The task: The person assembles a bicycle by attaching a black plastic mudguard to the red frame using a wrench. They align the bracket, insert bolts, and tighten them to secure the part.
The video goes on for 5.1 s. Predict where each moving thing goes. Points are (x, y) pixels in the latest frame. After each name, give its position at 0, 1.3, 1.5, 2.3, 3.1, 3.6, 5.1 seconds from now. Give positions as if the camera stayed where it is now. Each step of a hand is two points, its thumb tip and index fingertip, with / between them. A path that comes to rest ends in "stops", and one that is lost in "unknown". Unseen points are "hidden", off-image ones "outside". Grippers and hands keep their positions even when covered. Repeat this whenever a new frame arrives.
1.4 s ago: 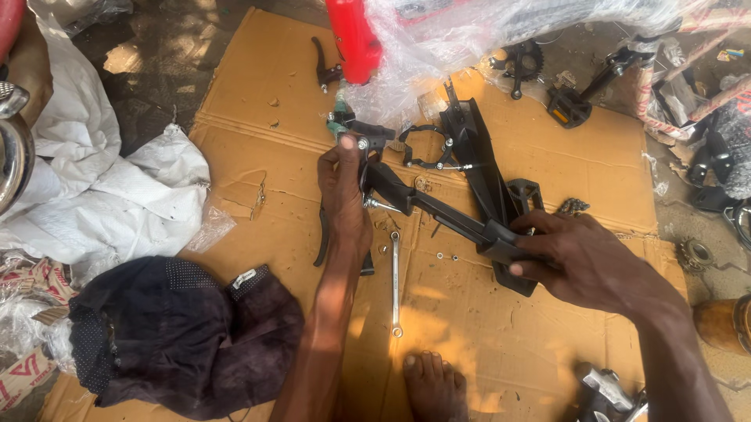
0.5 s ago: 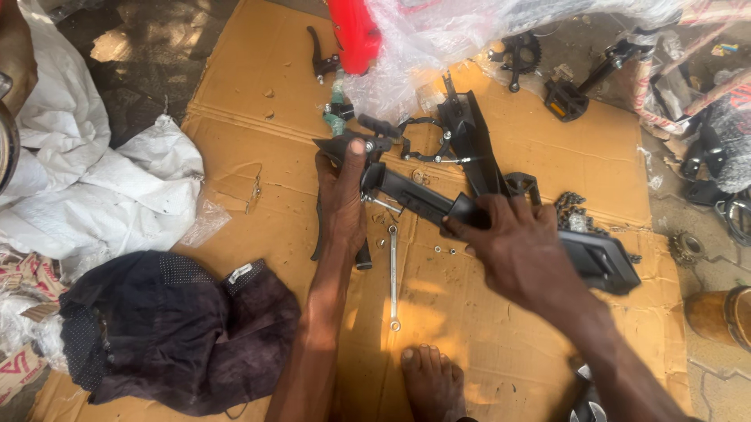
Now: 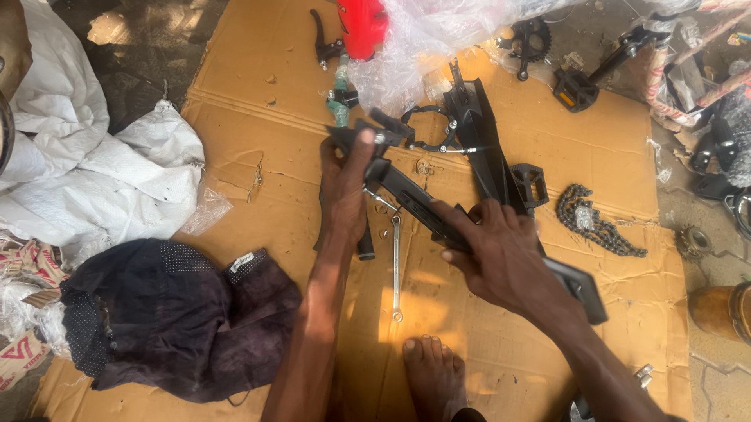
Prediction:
black plastic mudguard: (475, 234) (403, 279) (401, 282) (417, 251) (469, 244) (449, 249) (424, 253)
black brake caliper with long bolt: (375, 158) (351, 198) (357, 198) (385, 193) (421, 201) (396, 190) (403, 178)
left hand: (367, 138)/(355, 133) (352, 190)/(365, 187) (356, 191)/(368, 190) (376, 177)/(384, 179) (410, 181)/(410, 187) (380, 168)/(395, 170) (389, 162)/(405, 161)
right hand: (448, 256)/(434, 215) (371, 282)/(365, 218) (366, 289)/(360, 220) (377, 219)/(401, 170) (419, 218)/(426, 176) (429, 270)/(426, 221) (431, 183)/(432, 176)

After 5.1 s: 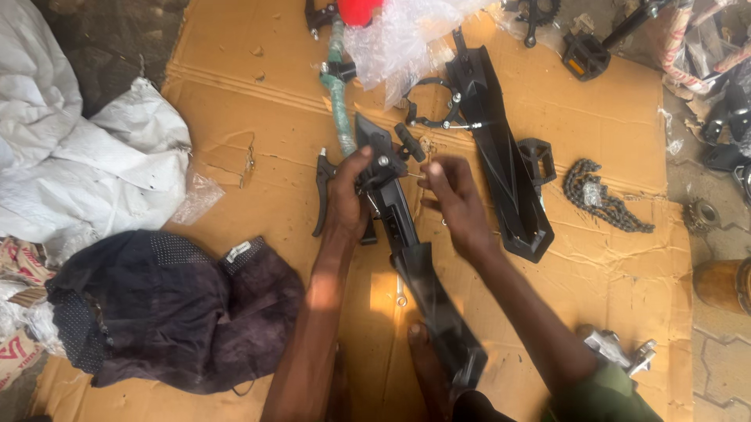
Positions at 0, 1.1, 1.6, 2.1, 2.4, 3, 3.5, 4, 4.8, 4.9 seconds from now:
black plastic mudguard: (417, 267) (671, 174) (565, 144) (468, 147) (497, 131) (518, 131) (539, 118) (532, 121) (539, 119) (535, 115)
black brake caliper with long bolt: (387, 170) (482, 180) (594, 238) (626, 186) (615, 186) (589, 177) (589, 160) (600, 158) (585, 142) (590, 144)
silver ring wrench: (400, 281) (514, 245) (586, 237) (608, 203) (583, 204) (544, 210) (547, 261) (501, 260) (496, 243) (497, 247)
left hand: (366, 149)/(389, 147) (448, 157)/(490, 156) (561, 182)/(601, 212) (557, 157)/(573, 171) (587, 175)/(565, 175) (568, 154)/(587, 171) (584, 157)/(580, 176) (592, 163)/(581, 184) (572, 152)/(571, 155) (588, 151)/(579, 152)
right hand: (424, 176)/(426, 165) (525, 239)/(529, 224) (614, 199)/(602, 212) (653, 167)/(647, 174) (624, 175)/(625, 177) (605, 199)/(590, 183) (624, 221)/(599, 228) (569, 210)/(564, 221) (577, 189)/(559, 206) (579, 193)/(566, 204)

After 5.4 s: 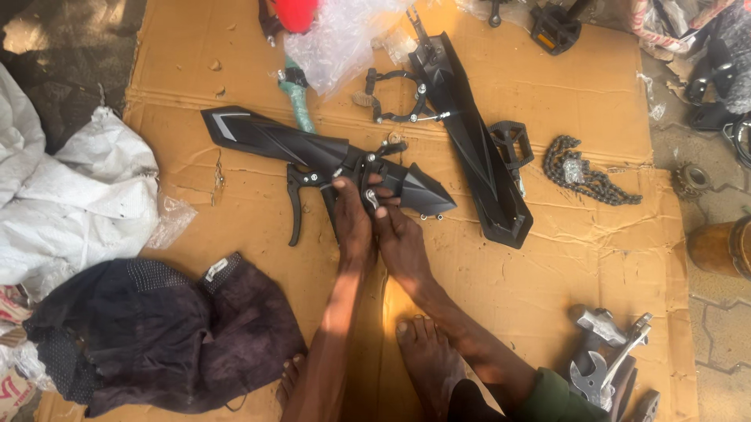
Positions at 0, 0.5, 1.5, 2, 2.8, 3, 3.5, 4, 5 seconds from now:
black plastic mudguard: (326, 155) (315, 137) (334, 108) (334, 108) (434, 91) (460, 112) (466, 128) (482, 147) (455, 242)
black brake caliper with long bolt: (370, 173) (362, 148) (472, 189) (495, 162) (630, 135) (604, 150) (586, 154) (590, 163) (517, 156)
silver ring wrench: (379, 217) (399, 240) (427, 283) stops
left hand: (341, 178)/(377, 181) (356, 157)/(378, 159) (450, 225)/(469, 191) (363, 149)/(357, 139) (451, 111)/(446, 87) (470, 129)/(492, 82) (480, 145)/(492, 100) (489, 165)/(513, 114) (495, 140)/(480, 148)
right hand: (378, 203)/(375, 204) (404, 207)/(394, 227) (511, 157)/(457, 160) (571, 149)/(494, 118) (747, 103)/(620, 83) (719, 101)/(597, 100) (666, 115)/(586, 106) (646, 126)/(589, 107) (551, 103)/(502, 106)

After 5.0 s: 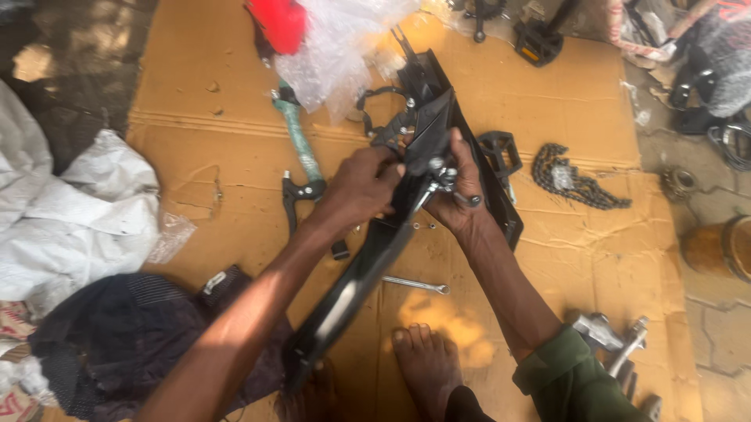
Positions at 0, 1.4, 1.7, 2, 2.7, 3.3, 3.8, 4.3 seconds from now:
black plastic mudguard: (378, 249) (571, 408) (547, 307) (600, 217) outside outside outside outside
black brake caliper with long bolt: (437, 173) (319, 294) (350, 259) (356, 229) (142, 209) outside outside outside
left hand: (407, 161)/(403, 167) (287, 324)/(356, 242) (291, 251)/(350, 230) (323, 222)/(350, 182) (63, 323)/(69, 40) outside outside outside
right hand: (457, 129)/(422, 131) (422, 257)/(357, 283) (395, 252)/(364, 274) (506, 278)/(539, 202) (321, 90)/(296, 18) outside outside unknown

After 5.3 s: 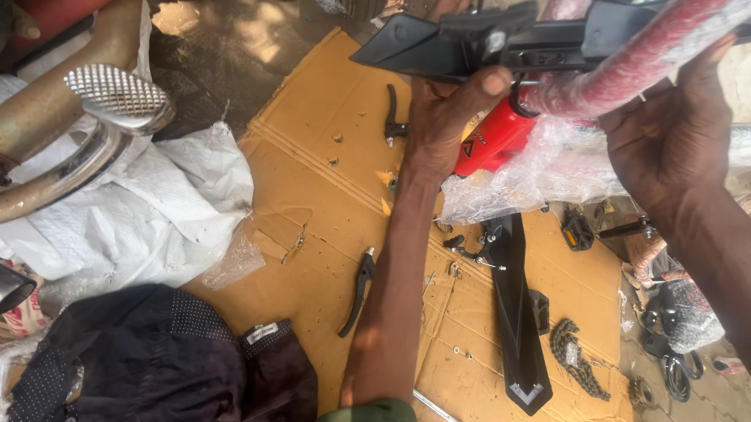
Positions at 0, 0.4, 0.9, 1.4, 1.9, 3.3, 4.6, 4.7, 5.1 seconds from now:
black plastic mudguard: (604, 33) (604, 31) (601, 36) (583, 50) (645, 56) (596, 52) hidden hidden (570, 39)
black brake caliper with long bolt: (493, 41) (507, 28) (544, 46) (522, 61) (514, 43) (482, 37) hidden hidden (456, 28)
left hand: (495, 91)/(491, 62) (512, 70)/(514, 58) (534, 96)/(533, 80) (507, 96)/(513, 89) (500, 60)/(513, 43) (478, 68)/(463, 19) unknown
right hand: (710, 48)/(651, 51) (702, 62)/(633, 47) (667, 73)/(615, 51) (675, 72)/(607, 54) (678, 75)/(607, 50) (522, 109)/(521, 102) (440, 364)/(438, 357) (433, 362)/(432, 356) (430, 354)/(429, 341)

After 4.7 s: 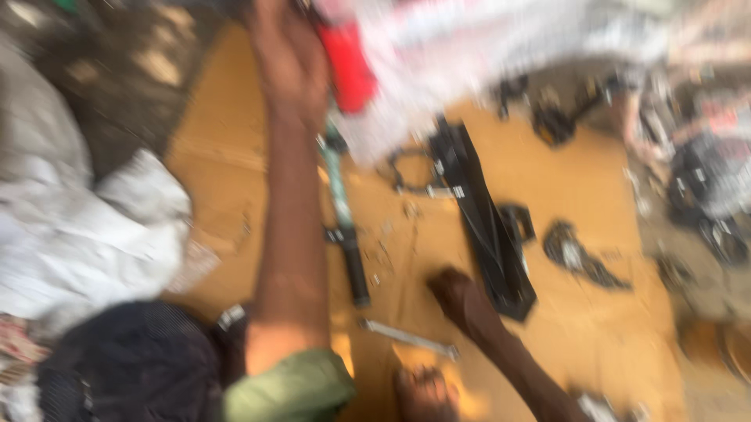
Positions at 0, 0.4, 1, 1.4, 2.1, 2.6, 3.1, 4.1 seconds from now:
right hand: (441, 295)/(439, 290) (435, 288)/(432, 277) (428, 286)/(432, 280) (381, 8)/outside (373, 103)/(370, 98) (380, 138)/(373, 128) outside (345, 12)/(347, 0)

